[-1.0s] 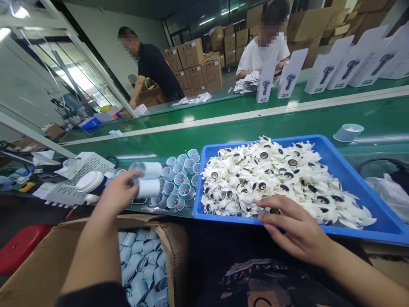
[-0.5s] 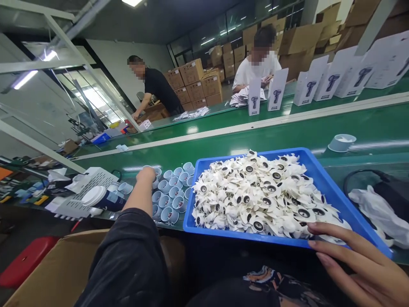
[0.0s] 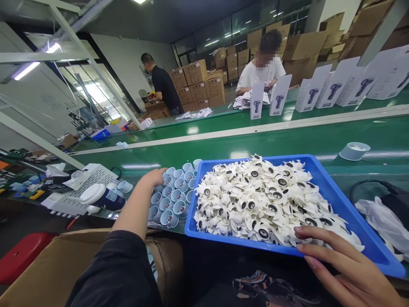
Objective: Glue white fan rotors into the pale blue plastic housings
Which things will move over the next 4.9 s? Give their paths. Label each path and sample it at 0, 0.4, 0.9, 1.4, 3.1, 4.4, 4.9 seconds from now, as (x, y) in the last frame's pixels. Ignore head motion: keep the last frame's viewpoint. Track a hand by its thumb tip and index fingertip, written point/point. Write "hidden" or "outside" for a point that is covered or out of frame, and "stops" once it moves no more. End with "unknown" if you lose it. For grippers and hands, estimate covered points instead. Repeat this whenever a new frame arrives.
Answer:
pale blue plastic housing: hidden hidden hidden (192, 174) (286, 218) (233, 206) (224, 210)
left hand: (171, 175)/(170, 171) (205, 160)/(202, 158) (198, 169)/(198, 166) (199, 174)/(196, 174) (330, 232)/(327, 188) (259, 208)/(251, 181) (245, 212)/(233, 184)
right hand: (312, 257)/(298, 248) (307, 263)/(292, 257) (322, 241)/(309, 236) (319, 245)/(306, 239) unknown

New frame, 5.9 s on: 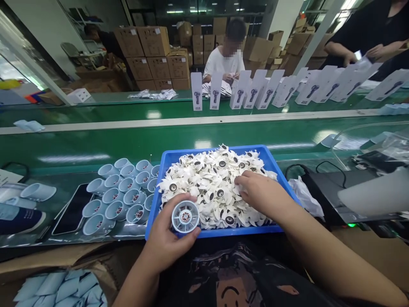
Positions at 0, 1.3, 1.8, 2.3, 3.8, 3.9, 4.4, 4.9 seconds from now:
white and green glue dispenser: (380, 189) (380, 189) (395, 172) outside (391, 165) stops
pale blue plastic housing: (185, 217) hidden (209, 141) stops
pale blue plastic housing: hidden hidden hidden (209, 188) (178, 206) (181, 207) (184, 205) (202, 207)

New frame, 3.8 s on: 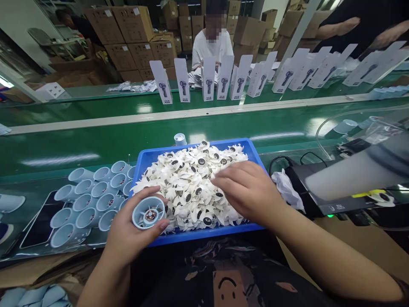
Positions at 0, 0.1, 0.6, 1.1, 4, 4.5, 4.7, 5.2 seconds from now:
white and green glue dispenser: (364, 169) (364, 169) (364, 169) (364, 169) (367, 139) (373, 155) (375, 160) (381, 173)
pale blue plastic housing: (149, 213) (153, 214) (157, 211) (177, 211) (165, 145) stops
pale blue plastic housing: hidden hidden hidden hidden (237, 228) (208, 205) (150, 204) (146, 210)
left hand: (168, 217)/(159, 190) (168, 220)/(160, 192) (172, 217)/(160, 200) (184, 223)/(176, 194) (265, 243)/(246, 220) (224, 217)/(215, 185) (174, 206)/(162, 184) (165, 212)/(155, 192)

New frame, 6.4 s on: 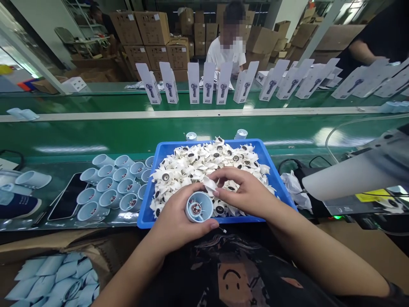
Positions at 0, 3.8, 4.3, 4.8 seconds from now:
white and green glue dispenser: (364, 171) outside (395, 137) (332, 174)
pale blue plastic housing: (199, 207) (189, 138) stops
pale blue plastic housing: hidden (255, 218) (251, 210) (198, 201)
left hand: (217, 221)/(207, 187) (292, 225)/(275, 211) (269, 229)/(266, 192) (217, 212)/(214, 186)

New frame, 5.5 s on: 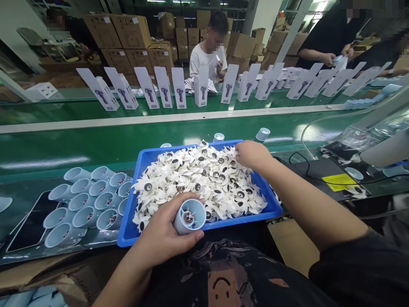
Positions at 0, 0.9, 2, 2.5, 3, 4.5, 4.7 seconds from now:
white and green glue dispenser: (390, 149) (390, 149) (390, 149) (390, 149) hidden (361, 150) (361, 150)
pale blue plastic housing: (190, 216) (185, 213) (157, 143) stops
pale blue plastic housing: hidden hidden hidden hidden (120, 174) (171, 197) (173, 200)
white fan rotor: (235, 155) (189, 213) hidden hidden hidden hidden hidden
left hand: (199, 233)/(197, 203) (196, 207)/(196, 194) (123, 174)/(117, 171) unknown
right hand: (226, 155)/(229, 154) (187, 212)/(182, 212) unknown

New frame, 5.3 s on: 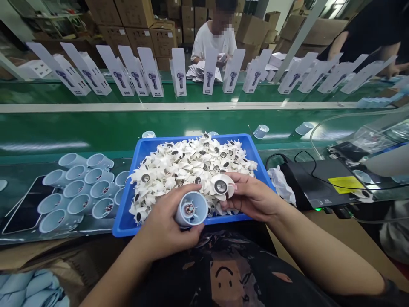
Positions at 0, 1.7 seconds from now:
pale blue plastic housing: (192, 210) (102, 141)
left hand: (196, 219)/(199, 189) (116, 130)/(107, 132)
right hand: (226, 187)/(217, 186) (262, 232)/(254, 209)

